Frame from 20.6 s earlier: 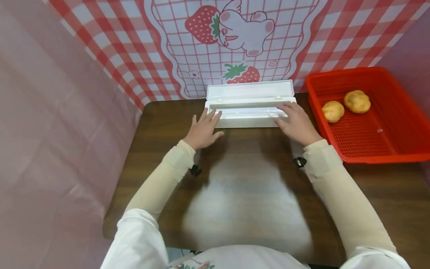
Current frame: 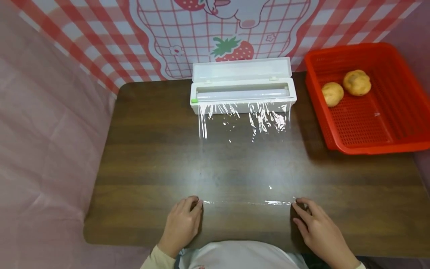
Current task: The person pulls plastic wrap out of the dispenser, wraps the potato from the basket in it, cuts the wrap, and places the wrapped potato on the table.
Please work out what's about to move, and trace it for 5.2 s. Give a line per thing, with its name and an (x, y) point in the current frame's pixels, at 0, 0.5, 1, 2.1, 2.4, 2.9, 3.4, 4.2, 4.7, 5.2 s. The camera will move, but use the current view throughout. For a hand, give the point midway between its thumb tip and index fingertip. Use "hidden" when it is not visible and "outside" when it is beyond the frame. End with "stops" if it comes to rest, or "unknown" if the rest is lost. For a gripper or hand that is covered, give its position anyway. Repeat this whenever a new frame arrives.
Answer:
left hand: (206, 205) (203, 206) (201, 204) (202, 135) (202, 126) (200, 122) (198, 126) (198, 128) (194, 130) (194, 130)
right hand: (296, 212) (296, 211) (298, 211) (286, 143) (297, 129) (333, 103) (340, 92) (335, 95) unknown

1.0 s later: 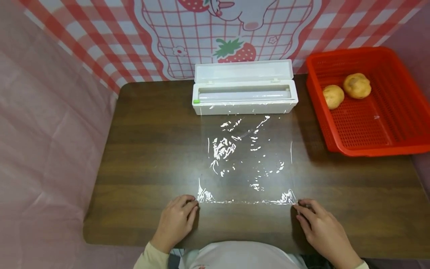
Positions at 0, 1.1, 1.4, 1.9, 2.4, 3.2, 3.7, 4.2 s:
left hand: (202, 204) (204, 136) (204, 126) (202, 123) (200, 126) (200, 129) (196, 130) (196, 131)
right hand: (299, 212) (288, 144) (299, 131) (334, 105) (342, 95) (336, 98) unknown

